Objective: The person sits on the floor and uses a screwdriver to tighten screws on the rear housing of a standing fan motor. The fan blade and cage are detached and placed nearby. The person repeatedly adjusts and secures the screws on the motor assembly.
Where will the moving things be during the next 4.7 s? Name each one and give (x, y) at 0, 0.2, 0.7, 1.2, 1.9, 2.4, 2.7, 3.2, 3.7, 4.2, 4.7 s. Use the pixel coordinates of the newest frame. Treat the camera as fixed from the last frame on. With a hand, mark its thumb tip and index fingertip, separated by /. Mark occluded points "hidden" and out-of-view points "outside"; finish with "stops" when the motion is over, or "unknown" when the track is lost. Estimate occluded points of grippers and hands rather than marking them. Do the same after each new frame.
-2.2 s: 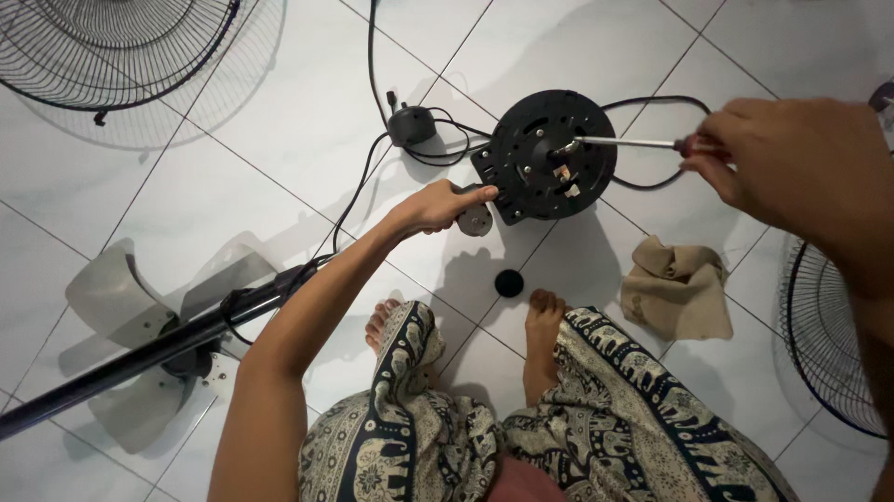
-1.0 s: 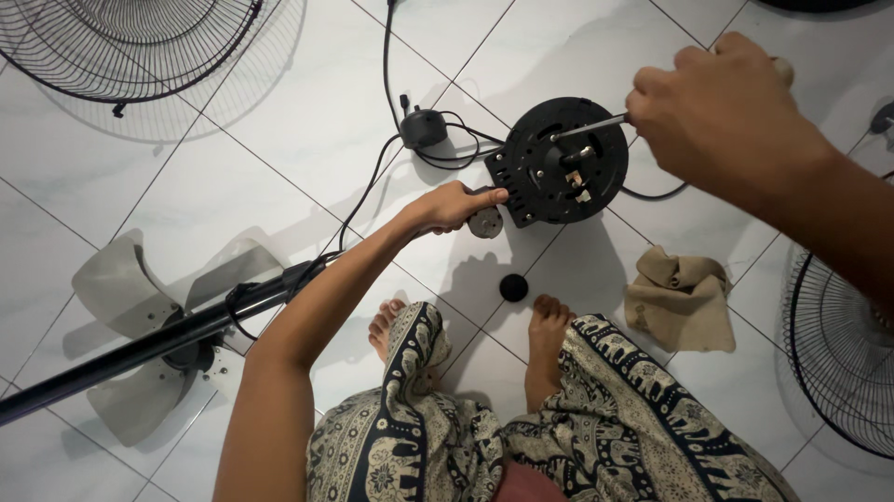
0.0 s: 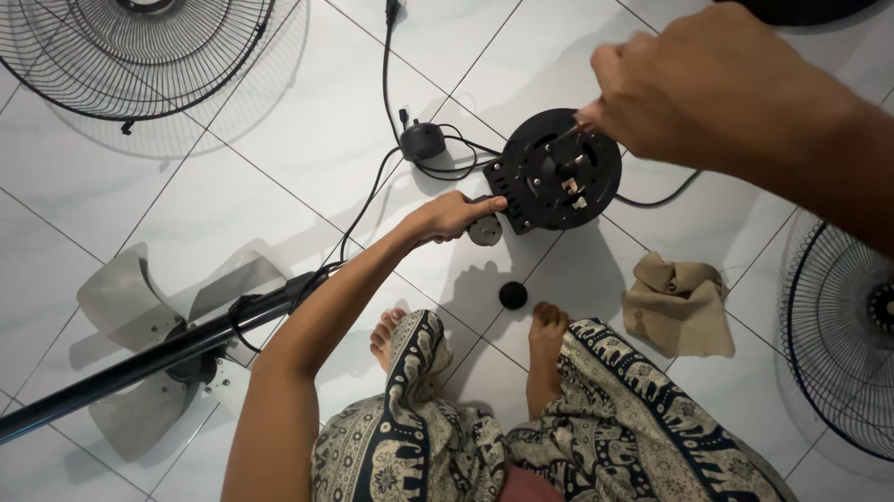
screwdriver with red and white handle: (584, 124) (594, 110) (590, 112) (585, 121) (597, 114) (579, 102) (580, 106) (591, 109) (588, 108) (755, 125) (636, 232)
left hand: (504, 203)/(455, 231) (504, 200)/(469, 237) (503, 200)/(470, 234) (504, 199)/(464, 233) (504, 204)/(450, 231) (504, 202)/(460, 234) (503, 205)/(454, 236) (503, 206)/(454, 235) (505, 205)/(454, 234) (501, 203)/(469, 236) (501, 205)/(486, 230)
right hand: (613, 121)/(661, 86) (597, 112)/(611, 65) (597, 114)/(606, 88) (602, 127)/(609, 112) (601, 121)/(614, 78) (573, 118)/(591, 81) (582, 113)/(635, 80) (595, 120)/(607, 85) (578, 108)/(626, 72) outside/(871, 54) (596, 168)/(594, 156)

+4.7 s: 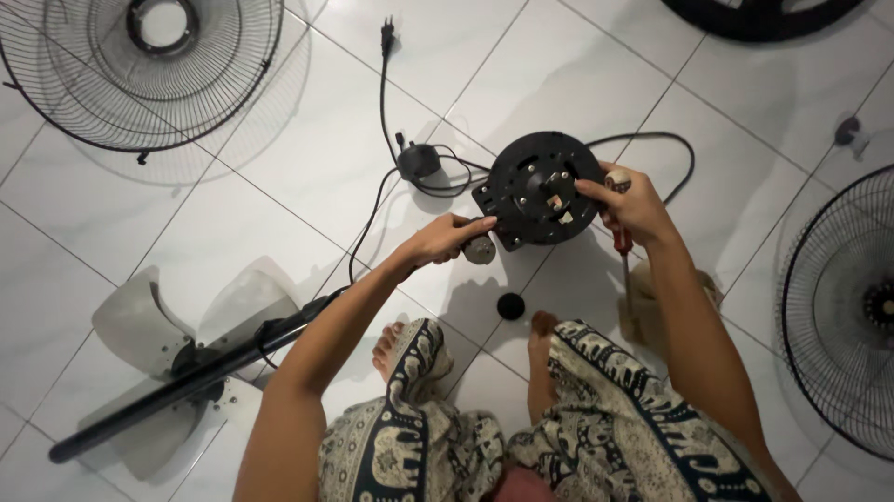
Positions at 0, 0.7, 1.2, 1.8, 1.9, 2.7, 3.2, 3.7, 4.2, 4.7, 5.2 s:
black fan motor assembly on pole: (542, 188) (545, 190) (544, 194) (541, 196) (542, 197) (550, 209) (548, 206) (543, 207) (547, 204) (555, 218) (556, 221)
screwdriver with red and white handle: (622, 240) (622, 244) (620, 249) (595, 260) (592, 262) (589, 263) (591, 260) (603, 269) (615, 276) (620, 286) (620, 290)
left hand: (490, 219)/(479, 244) (481, 273)/(445, 251) (476, 273)/(447, 260) (498, 239)/(477, 230) (503, 242)/(487, 234) (511, 235)/(491, 252) (511, 233)/(479, 258) (509, 249)/(493, 260) (525, 248)/(520, 249) (537, 266)/(519, 252) (536, 272)/(517, 268)
right hand: (579, 181)/(578, 169) (582, 184)/(585, 169) (586, 191)/(591, 170) (574, 203)/(581, 182) (576, 206)/(585, 185) (581, 219)/(587, 193) (584, 214)/(588, 189) (569, 231)/(585, 199) (565, 231)/(591, 196) (573, 239)/(600, 204) (618, 225)/(629, 216)

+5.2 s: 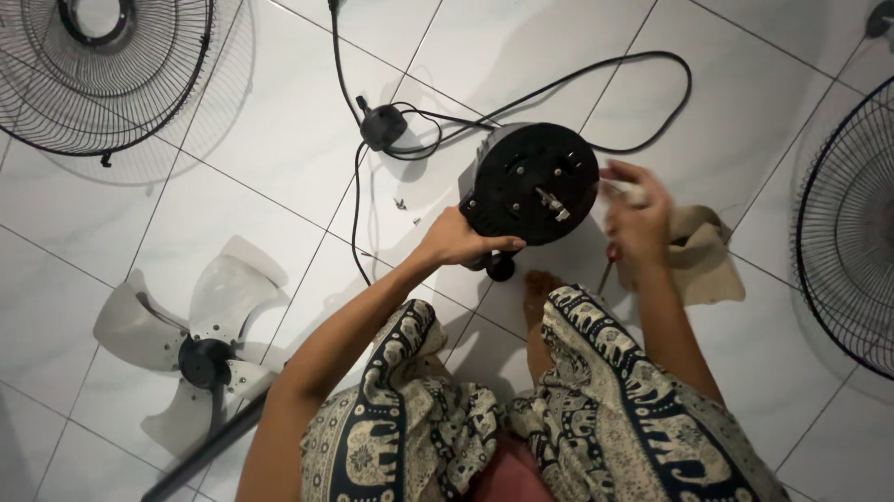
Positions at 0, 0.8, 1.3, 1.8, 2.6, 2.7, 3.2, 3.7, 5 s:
black fan motor assembly on pole: (534, 184) (522, 164) (517, 165) (511, 163) (511, 163) (513, 163) (512, 163) (513, 156) (516, 163)
screwdriver with red and white handle: (613, 251) (620, 184) (579, 175) (569, 170) (565, 173) (567, 173) (574, 183) (561, 179) (557, 182)
left hand: (515, 246)/(498, 241) (506, 229)/(503, 224) (502, 226)/(509, 223) stops
right hand: (606, 178)/(620, 164) (717, 139)/(705, 163) (594, 186)/(620, 146) (574, 206)/(606, 141) (562, 204)/(605, 142) (567, 199)/(616, 158) (570, 203)/(624, 164) (562, 222)/(590, 166) (576, 213)/(590, 163)

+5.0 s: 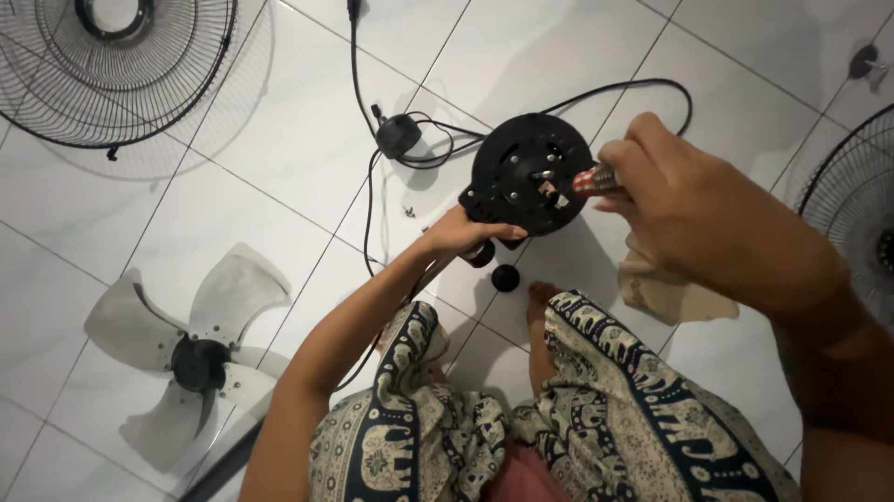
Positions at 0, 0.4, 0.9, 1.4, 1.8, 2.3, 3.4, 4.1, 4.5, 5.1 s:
screwdriver with red and white handle: (585, 183) (596, 177) (603, 184) (594, 179) (666, 130) (637, 137) (640, 141) (633, 143) (606, 138) (609, 131)
right hand: (602, 211)/(617, 166) (601, 207)/(630, 163) (616, 210)/(642, 169) (589, 190)/(624, 171) (722, 93)/(755, 92) (669, 116)/(709, 106) (670, 123)/(709, 114) (644, 135)/(684, 116) (613, 165)/(645, 120) (603, 154)/(636, 86)

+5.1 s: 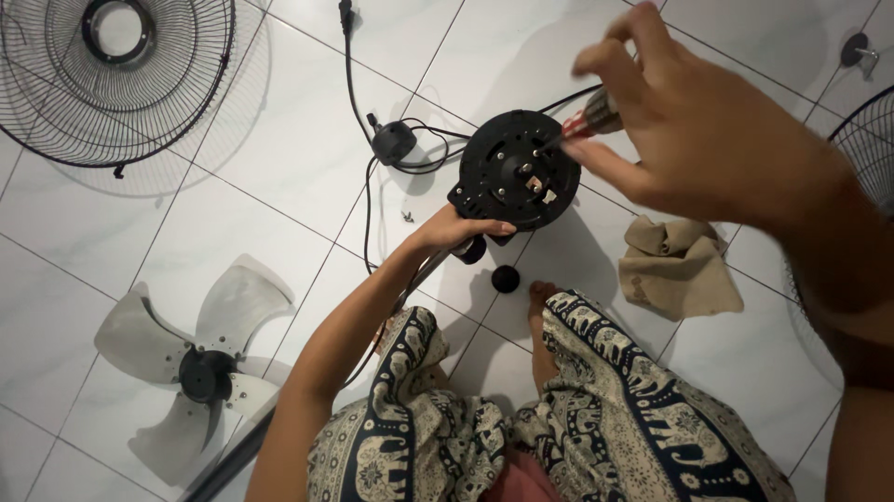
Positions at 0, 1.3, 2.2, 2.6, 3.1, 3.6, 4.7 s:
screwdriver with red and white handle: (576, 127) (586, 126) (570, 126) (577, 120) (558, 134) (588, 134) (575, 132)
right hand: (571, 150)/(599, 81) (570, 143)/(631, 109) (582, 147)/(598, 102) (585, 132)/(623, 80) (549, 154)/(580, 115) (605, 142)/(600, 108) (599, 148)/(600, 109)

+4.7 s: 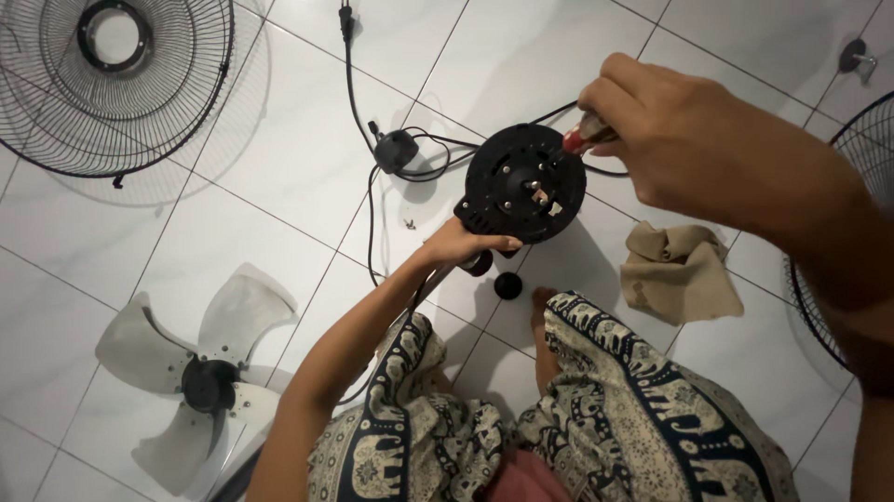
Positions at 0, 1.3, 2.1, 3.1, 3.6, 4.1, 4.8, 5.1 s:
screwdriver with red and white handle: (576, 141) (589, 159) (595, 158) (611, 172) (597, 154) (611, 164) (589, 167) (598, 167)
right hand: (600, 157)/(601, 119) (584, 179)/(630, 129) (588, 165)/(640, 117) (622, 194)/(693, 173) (629, 170)/(627, 135) (624, 175)/(698, 144) (603, 194)/(646, 159) (606, 161)/(681, 171)

